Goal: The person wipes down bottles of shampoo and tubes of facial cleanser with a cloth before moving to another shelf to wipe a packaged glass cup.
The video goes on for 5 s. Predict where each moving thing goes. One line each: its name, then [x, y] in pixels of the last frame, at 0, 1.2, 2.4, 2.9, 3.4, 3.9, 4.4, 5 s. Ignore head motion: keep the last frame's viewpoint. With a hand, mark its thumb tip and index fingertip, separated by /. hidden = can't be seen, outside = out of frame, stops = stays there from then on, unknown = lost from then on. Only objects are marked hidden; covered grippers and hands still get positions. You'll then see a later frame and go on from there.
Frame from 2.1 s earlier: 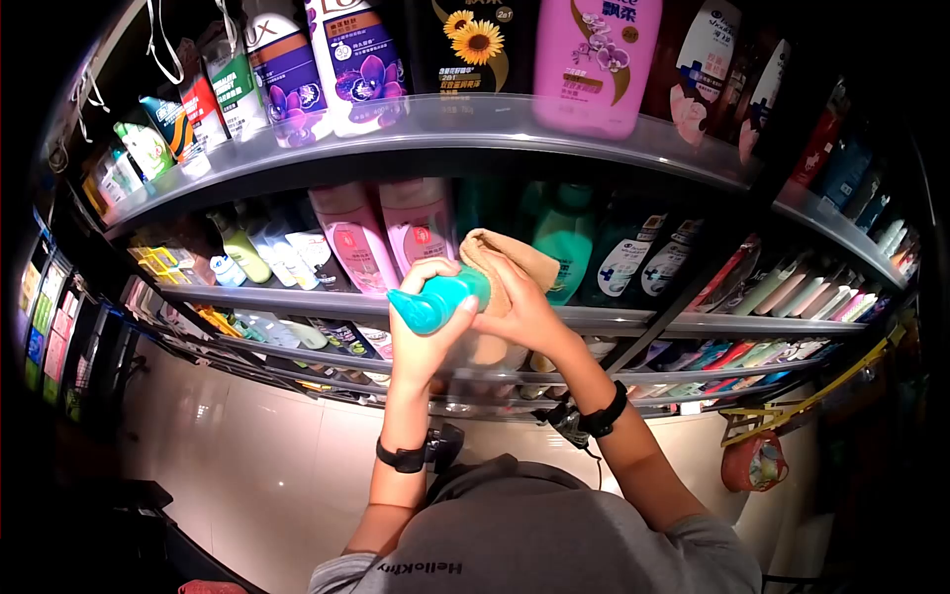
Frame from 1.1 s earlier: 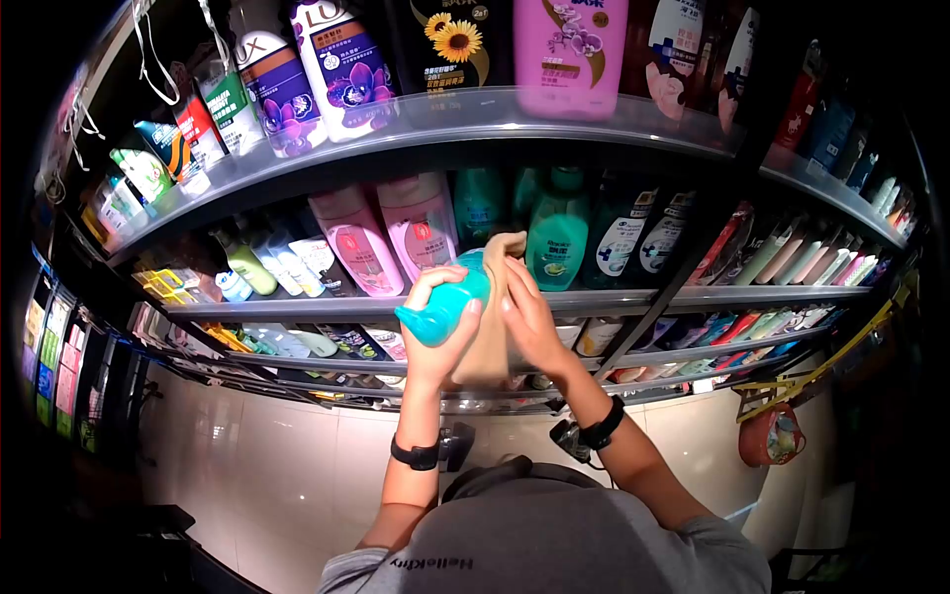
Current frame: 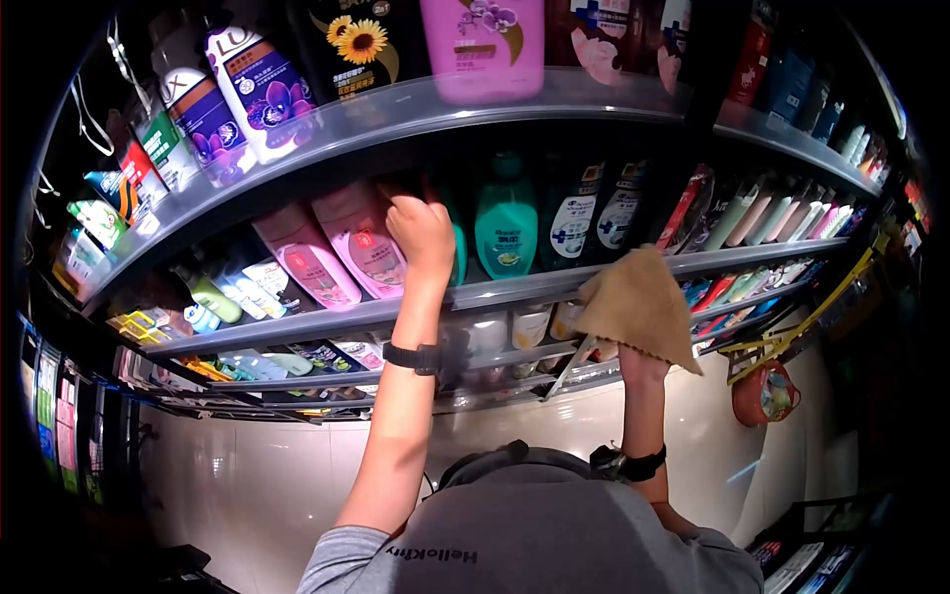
tan cleaning cloth: [640, 309] [504, 309] [493, 305] [345, 326] [223, 338] [178, 350] [147, 362] [105, 326]
left hand: [422, 180]/[400, 173] [540, 376]/[543, 362] [483, 334]/[478, 305] [333, 343]/[327, 329] [226, 352]/[221, 346] [180, 357]/[177, 355] [150, 375]/[146, 367] [107, 347]/[99, 330]
right hand: [677, 316]/[661, 278] [502, 296]/[507, 278] [531, 329]/[535, 296] [378, 343]/[368, 313] [240, 360]/[226, 339] [190, 361]/[179, 348] [155, 365]/[147, 356] [116, 344]/[108, 331]

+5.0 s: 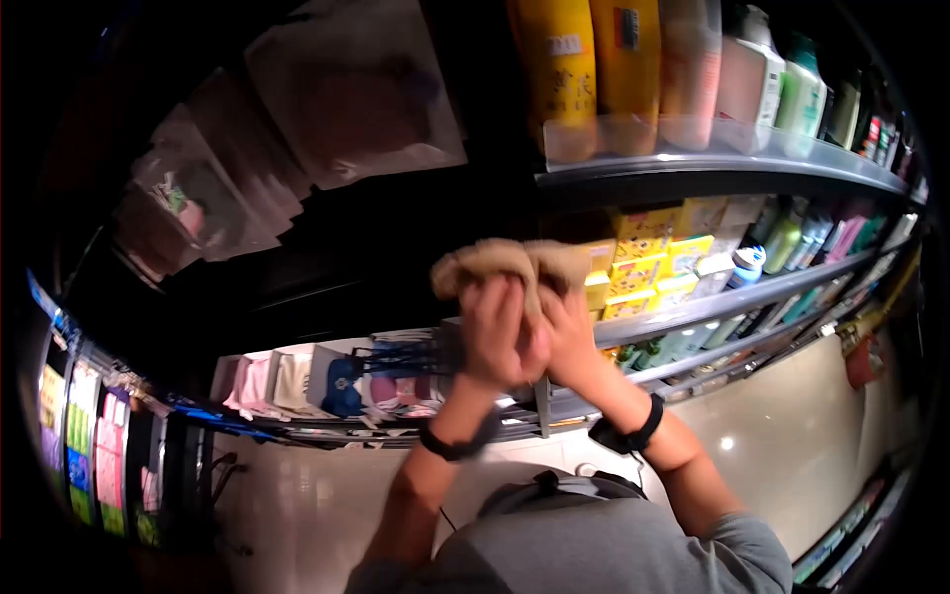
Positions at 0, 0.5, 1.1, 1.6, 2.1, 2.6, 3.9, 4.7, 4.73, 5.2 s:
tan cleaning cloth: [514, 269] [537, 246] [546, 356] [549, 336] [567, 353] [614, 341] [601, 398] [648, 397] [652, 398] [783, 407]
left hand: [541, 325]/[518, 275] [530, 312]/[522, 258] [549, 380]/[519, 350] [553, 390]/[514, 334] [572, 406]/[569, 369] [582, 376]/[590, 341] [619, 427]/[624, 420] [636, 477]/[663, 469] [635, 480]/[662, 472] [673, 417]/[687, 402]
right hand: [520, 323]/[513, 285] [522, 306]/[528, 286] [526, 391]/[516, 362] [537, 380]/[532, 348] [577, 378]/[573, 344] [651, 347]/[657, 320] [612, 433]/[606, 419] [685, 391]/[657, 375] [695, 389]/[670, 370] [793, 406]/[803, 383]

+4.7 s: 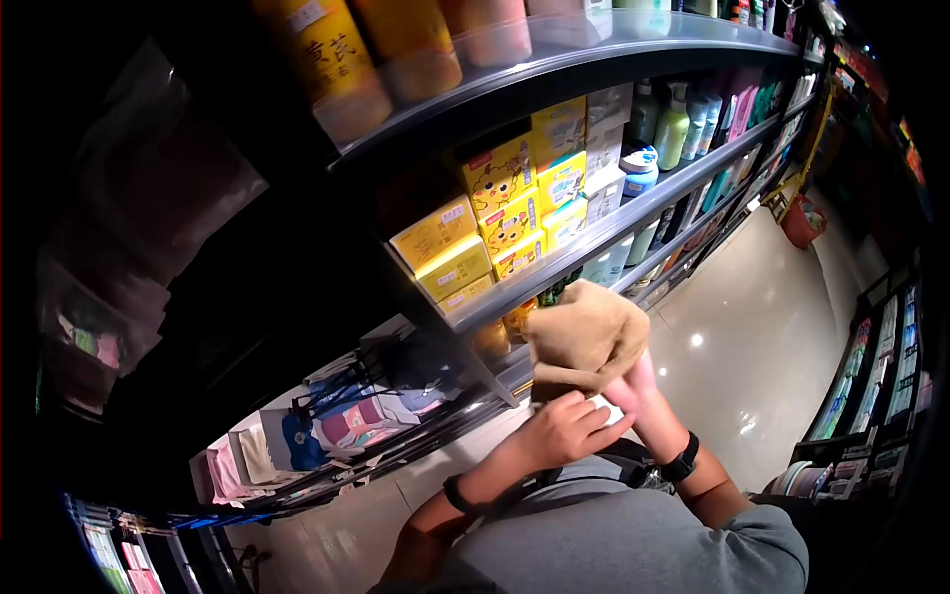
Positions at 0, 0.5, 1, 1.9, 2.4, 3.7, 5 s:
tan cleaning cloth: [586, 340] [734, 297] [798, 272] [759, 187] [735, 178] [740, 193] [735, 153]
light green pump bottle: [672, 131] [672, 131] [672, 131] [701, 133] [729, 170] [733, 180] [716, 178]
left hand: [601, 430]/[626, 412] [617, 350]/[625, 330] [713, 190]/[712, 158] [719, 137]/[701, 113] [754, 179]/[715, 144] [748, 203]/[710, 143] [732, 190]/[703, 157]
right hand: [629, 314]/[594, 305] [745, 293]/[747, 265] [783, 252]/[793, 234] [778, 183]/[756, 168] [716, 204]/[689, 158] [724, 151]/[703, 165] [750, 158]/[721, 140]

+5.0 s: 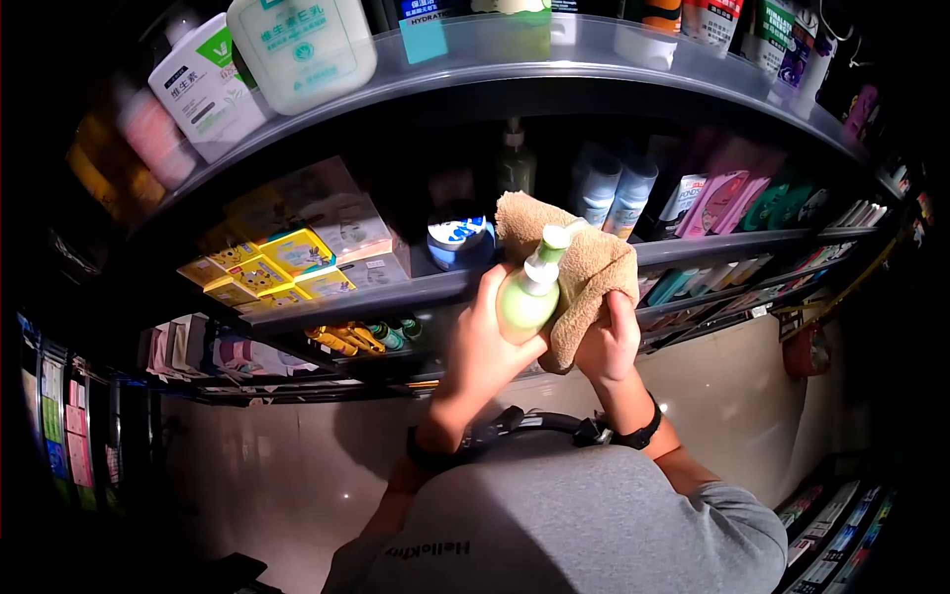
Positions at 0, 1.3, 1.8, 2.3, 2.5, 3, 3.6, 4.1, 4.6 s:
tan cleaning cloth: [582, 270] [643, 311] [625, 356] [634, 349] [634, 354] [661, 339] [571, 339] [619, 304] [682, 307]
light green pump bottle: [528, 296] [562, 348] [536, 357] [548, 354] [553, 355] [570, 353] [545, 320] [586, 368] [616, 352]
left hand: [548, 322]/[512, 261] [578, 383]/[571, 324] [555, 398]/[552, 328] [570, 392]/[564, 316] [576, 395]/[568, 315] [586, 389]/[572, 318] [541, 356]/[514, 296] [567, 422]/[565, 320] [581, 390]/[579, 323]
right hand: [605, 288]/[575, 242] [631, 307]/[627, 272] [626, 401]/[614, 340] [601, 383]/[607, 343] [618, 345]/[620, 301] [650, 400]/[651, 323] [553, 359]/[564, 286] [642, 341]/[632, 278] [701, 352]/[705, 291]

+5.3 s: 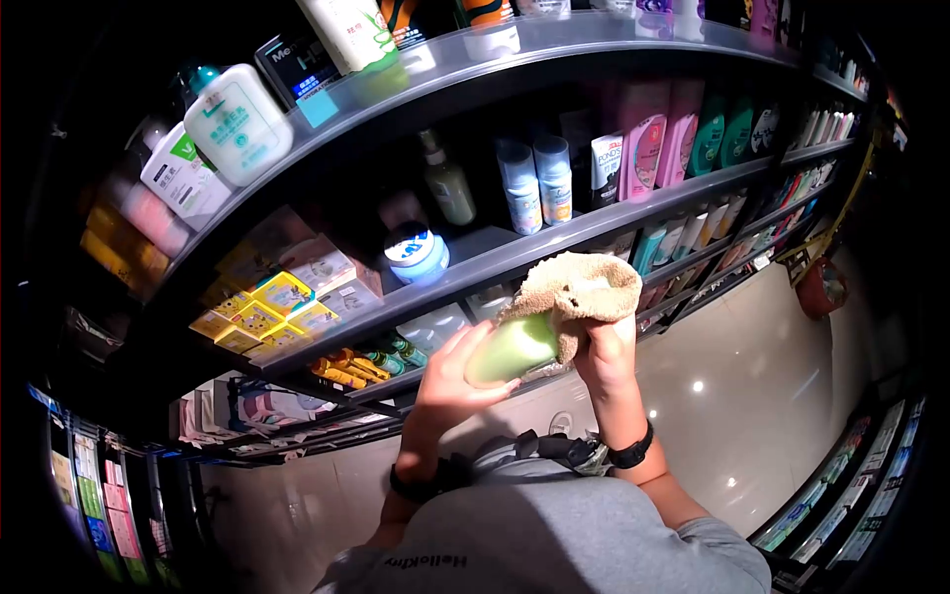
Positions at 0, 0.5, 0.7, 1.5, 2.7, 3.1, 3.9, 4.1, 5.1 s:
tan cleaning cloth: [577, 291] [518, 311] [478, 316] [448, 344] [451, 236] [455, 293] [493, 324] [488, 333] [535, 299]
light green pump bottle: [518, 345] [474, 348] [449, 354] [408, 328] [438, 302] [420, 270] [436, 310] [424, 329] [407, 267]
left hand: [514, 379]/[490, 322] [488, 373]/[472, 329] [468, 382]/[449, 347] [440, 380]/[379, 317] [462, 347]/[389, 273] [440, 339]/[378, 255] [474, 335]/[455, 278] [469, 345]/[438, 285] [442, 280]/[377, 233]
right hand: [581, 311]/[577, 261] [511, 333]/[512, 267] [471, 348]/[466, 271] [413, 384]/[408, 309] [436, 248]/[447, 206] [410, 326]/[429, 236] [470, 363]/[451, 289] [472, 370]/[448, 303] [574, 271]/[561, 252]

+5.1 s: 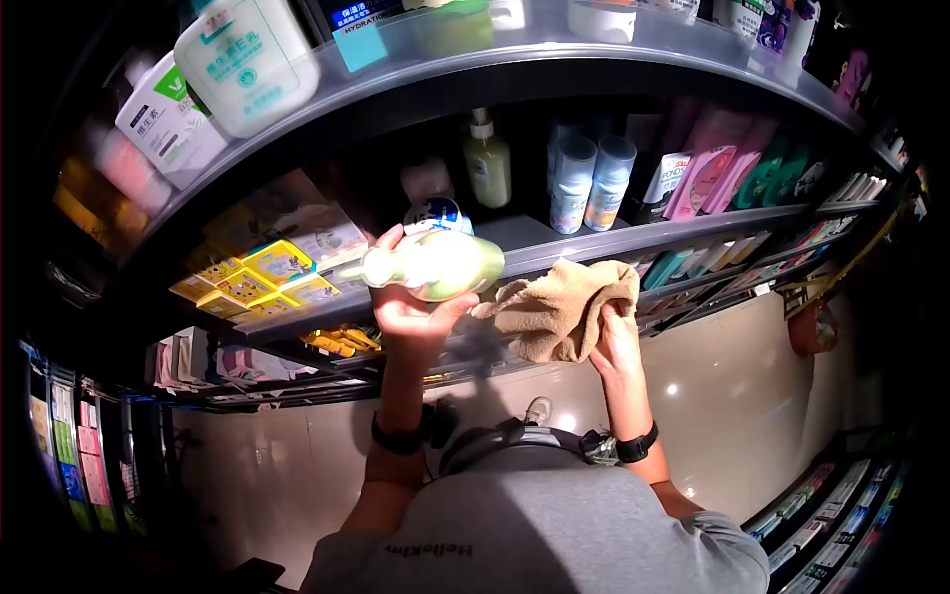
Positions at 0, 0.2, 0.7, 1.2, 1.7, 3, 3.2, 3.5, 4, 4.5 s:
tan cleaning cloth: [564, 309] [603, 304] [625, 308] [639, 284] [701, 266] [687, 285] [690, 278] [696, 262] [726, 262] [737, 251]
light green pump bottle: [442, 264] [465, 213] [511, 197] stops
white and black Pond's cleanser tube: [665, 184] [665, 184] [665, 184] [665, 184] [665, 184] [642, 220] [645, 217] [657, 225] [673, 230] [681, 232]
left hand: [483, 288]/[409, 215] [492, 245]/[439, 178] [524, 207]/[494, 197] [534, 221]/[487, 178] [673, 218]/[666, 156] [679, 252]/[686, 224] [682, 248]/[688, 218] [691, 243]/[688, 200] [695, 246]/[695, 229] [717, 244]/[704, 221]
right hand: [613, 290]/[599, 264] [637, 301]/[609, 271] [673, 309]/[643, 282] [683, 292]/[654, 261] [737, 289]/[719, 247] [654, 280]/[679, 233] [663, 274]/[678, 241] [675, 262]/[673, 212] [700, 277]/[696, 220] [723, 245]/[713, 221]

